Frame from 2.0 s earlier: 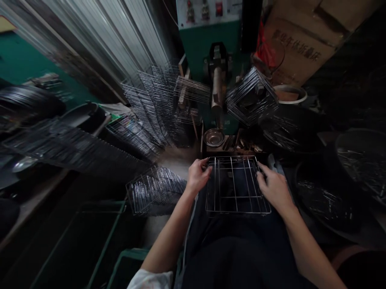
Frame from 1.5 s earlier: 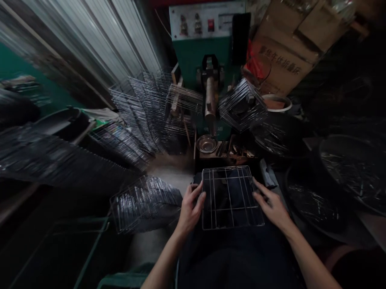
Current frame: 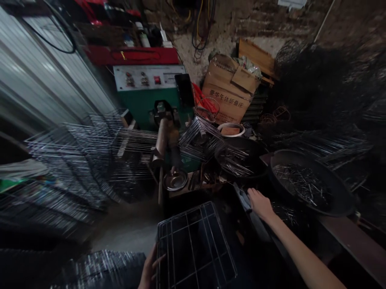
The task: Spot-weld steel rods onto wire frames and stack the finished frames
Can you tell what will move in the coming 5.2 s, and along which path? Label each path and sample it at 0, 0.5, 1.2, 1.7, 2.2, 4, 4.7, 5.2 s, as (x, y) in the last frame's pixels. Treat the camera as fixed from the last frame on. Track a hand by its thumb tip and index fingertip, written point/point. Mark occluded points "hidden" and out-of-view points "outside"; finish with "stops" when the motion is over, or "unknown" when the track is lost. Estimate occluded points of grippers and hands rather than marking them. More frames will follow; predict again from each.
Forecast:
wire grid frame: (194, 249) (200, 258) (197, 256) (199, 253) (199, 255) outside (199, 220) (186, 225)
rectangular wire loop: hidden (246, 200) (199, 259) (200, 255) (200, 257) hidden hidden hidden
bunch of short steel rods: hidden hidden hidden hidden hidden hidden (299, 183) (304, 192)
left hand: (170, 275)/(150, 238) outside/(160, 243) (159, 263)/(161, 245) (163, 263)/(164, 242) (163, 266)/(164, 245) (165, 284)/(179, 210) (186, 228)/(191, 191) (188, 232)/(185, 196)
right hand: (250, 196)/(247, 195) (297, 239)/(295, 234) (233, 254)/(237, 262) (226, 240)/(222, 227) (229, 246)/(222, 231) (289, 192)/(286, 189) (294, 180)/(293, 186) (294, 188)/(302, 191)

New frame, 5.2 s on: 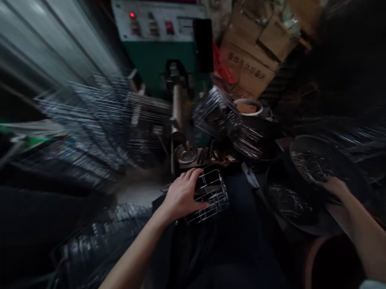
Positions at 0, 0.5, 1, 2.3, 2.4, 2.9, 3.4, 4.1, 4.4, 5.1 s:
wire grid frame: (204, 197) (193, 197) (181, 181) (175, 173) (175, 173) (176, 174) (178, 164) (177, 157) (176, 155) (169, 158)
bunch of short steel rods: (320, 180) (302, 155) (210, 180) (195, 174) (195, 173) (196, 170) (193, 163) (195, 154) (195, 154) (203, 166)
left hand: (206, 202)/(202, 171) (198, 202)/(195, 176) (185, 190)/(182, 168) (175, 182)/(173, 161) (174, 181)/(172, 160) (175, 177)/(173, 158) (175, 167)/(173, 151) (174, 160)/(173, 143) (174, 159)/(172, 140) (157, 175)/(147, 156)
right hand: (310, 175)/(318, 179) (294, 158)/(291, 155) (203, 179)/(197, 178) (190, 172)/(182, 167) (190, 172)/(182, 167) (190, 167)/(183, 163) (187, 160)/(181, 158) (188, 153)/(187, 154) (190, 153)/(190, 154) (201, 168)/(206, 169)

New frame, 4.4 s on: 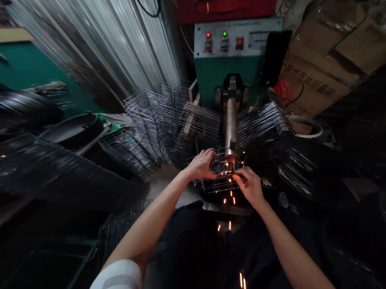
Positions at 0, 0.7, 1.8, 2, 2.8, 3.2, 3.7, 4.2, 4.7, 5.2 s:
wire grid frame: (220, 173) (210, 172) (253, 184) (252, 184) (245, 177) (243, 174) (234, 172) (232, 172) (229, 171) (236, 197)
bunch of short steel rods: (241, 178) (251, 198) (247, 206) (246, 207) (240, 193) (243, 187) (242, 177) (255, 186) (254, 194) (252, 210)
left hand: (217, 177)/(218, 155) (197, 189)/(190, 165) (238, 201)/(226, 170) (237, 200)/(226, 169) (234, 187)/(223, 161) (234, 184)/(223, 158) (231, 178)/(221, 151) (215, 195)/(205, 164) (212, 195)/(207, 170) (226, 211)/(222, 176)
right hand: (237, 176)/(235, 176) (251, 202)/(253, 201) (243, 202)/(231, 195) (242, 200)/(231, 194) (236, 184)/(227, 181) (236, 177)/(236, 178) (235, 172)/(235, 174) (251, 187)/(251, 186) (251, 197)/(255, 192) (245, 215)/(246, 213)

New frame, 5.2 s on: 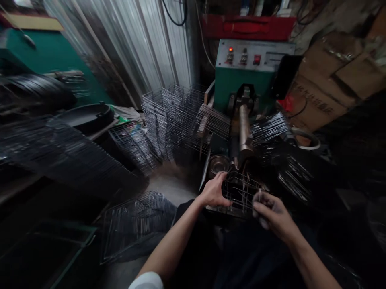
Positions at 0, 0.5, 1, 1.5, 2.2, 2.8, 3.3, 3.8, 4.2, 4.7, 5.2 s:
wire grid frame: (242, 193) (258, 193) (259, 191) (256, 185) (251, 179) (254, 177) (243, 172) (241, 172) (239, 175) (227, 172) (248, 195)
bunch of short steel rods: (259, 201) (253, 202) (253, 203) (253, 199) (248, 187) (250, 184) (251, 176) (256, 180) (265, 191) (254, 192) (240, 205)
left hand: (232, 204)/(230, 173) (244, 203)/(238, 173) (242, 202)/(237, 172) (242, 194)/(235, 167) (239, 185)/(233, 161) (240, 183)/(233, 161) (236, 174)/(230, 153) (228, 182)/(223, 154) (222, 196)/(217, 171) (213, 189)/(209, 170) (230, 206)/(227, 174)
right hand: (254, 204)/(253, 204) (252, 203)/(242, 195) (250, 202)/(240, 195) (247, 193)/(238, 188) (244, 182)/(236, 179) (244, 178)/(241, 176) (246, 171)/(245, 173) (251, 176)/(249, 176) (259, 192)/(263, 189) (257, 198)/(252, 188) (238, 205)/(231, 202)

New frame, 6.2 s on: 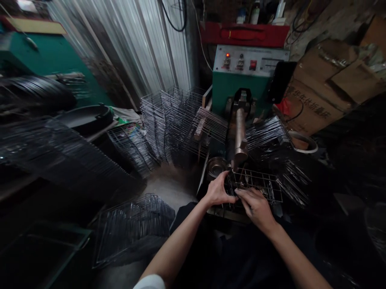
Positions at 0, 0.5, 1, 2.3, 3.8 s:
wire grid frame: (255, 189) (255, 186) (253, 186) (252, 187) (240, 180)
bunch of short steel rods: (242, 197) (243, 195) (242, 195) (242, 194) (242, 182)
left hand: (237, 199)/(230, 171) (237, 197)/(231, 170) (237, 198)/(230, 170) (237, 199)/(233, 178) (232, 184)/(229, 167)
right hand: (243, 197)/(233, 191) (243, 195)/(234, 190) (243, 196)/(233, 191) (244, 198)/(233, 192) (239, 179)/(241, 176)

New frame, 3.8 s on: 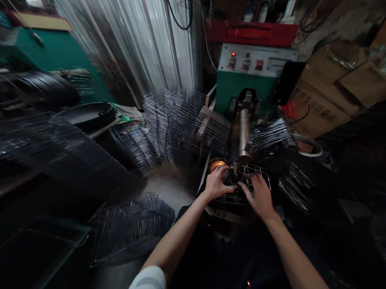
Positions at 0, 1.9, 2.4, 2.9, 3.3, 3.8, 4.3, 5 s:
wire grid frame: (242, 183) (244, 178) (242, 185) (245, 203) (245, 205) (237, 203) (237, 199) (235, 190)
bunch of short steel rods: hidden hidden hidden outside (327, 238) (250, 210) (247, 208) (245, 198)
left hand: (235, 188)/(231, 170) (234, 184)/(230, 165) (232, 187)/(227, 165) (232, 217)/(224, 183) (230, 221)/(221, 184) (221, 222)/(214, 184) (220, 218)/(212, 181) (221, 206)/(213, 174)
right hand: (242, 183)/(244, 180) (320, 280)/(321, 280) (328, 281)/(329, 277) (328, 274)/(327, 274) (329, 246)/(324, 244) (244, 212)/(240, 209) (247, 212)/(237, 203) (246, 198)/(237, 192)

